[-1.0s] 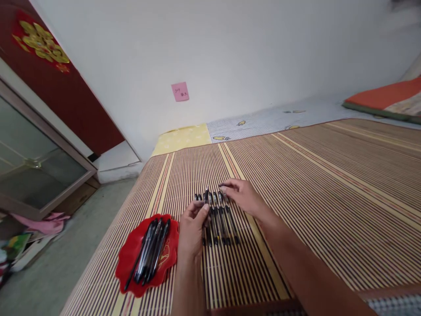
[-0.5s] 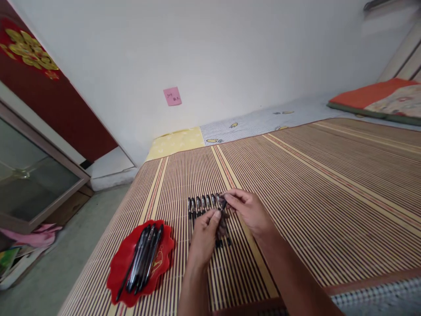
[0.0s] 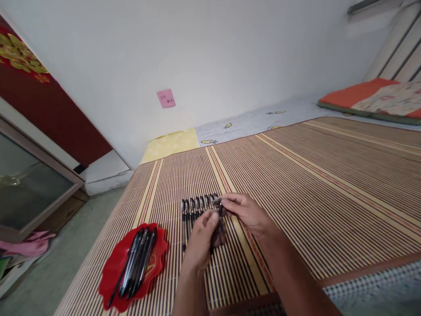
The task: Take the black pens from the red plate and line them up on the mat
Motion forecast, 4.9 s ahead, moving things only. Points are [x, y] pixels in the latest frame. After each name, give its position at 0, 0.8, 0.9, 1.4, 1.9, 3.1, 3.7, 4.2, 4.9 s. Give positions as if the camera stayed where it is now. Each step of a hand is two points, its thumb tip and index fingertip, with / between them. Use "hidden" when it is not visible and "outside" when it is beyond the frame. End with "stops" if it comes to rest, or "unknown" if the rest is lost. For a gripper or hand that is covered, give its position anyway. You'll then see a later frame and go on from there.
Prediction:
black pen: [218, 215] [220, 217] [219, 218] [227, 209] [228, 207] [227, 206] [227, 207] [225, 209] [222, 208]
left hand: [221, 213]/[220, 218] [222, 213]/[222, 228] [220, 212]/[220, 225] [221, 215]/[218, 229] [221, 214]/[220, 218] [225, 216]/[223, 220] [225, 215]/[223, 222] [225, 213]/[223, 221] [222, 214]/[217, 222]
right hand: [219, 202]/[215, 203] [233, 193]/[232, 192] [237, 192]/[236, 189] [243, 183]/[246, 188] [232, 190]/[237, 195] [231, 185]/[232, 189] [233, 184]/[232, 188] [228, 188]/[226, 189] [228, 193]/[227, 191]

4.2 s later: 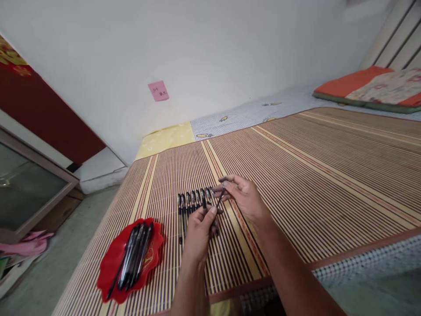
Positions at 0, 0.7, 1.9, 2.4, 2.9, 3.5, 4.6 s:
black pen: [219, 201] [216, 201] [213, 198] [227, 217] hidden hidden hidden
left hand: [219, 206]/[217, 213] [215, 207]/[211, 214] [204, 204]/[211, 202] [196, 206]/[199, 202] [211, 221]/[217, 214] [216, 223]/[219, 216] [197, 211]/[200, 206]
right hand: [221, 181]/[220, 182] [221, 185]/[220, 184] [217, 190]/[218, 190] [220, 198]/[222, 200] [221, 202]/[219, 204] [223, 214]/[224, 212] [222, 204]/[210, 193]

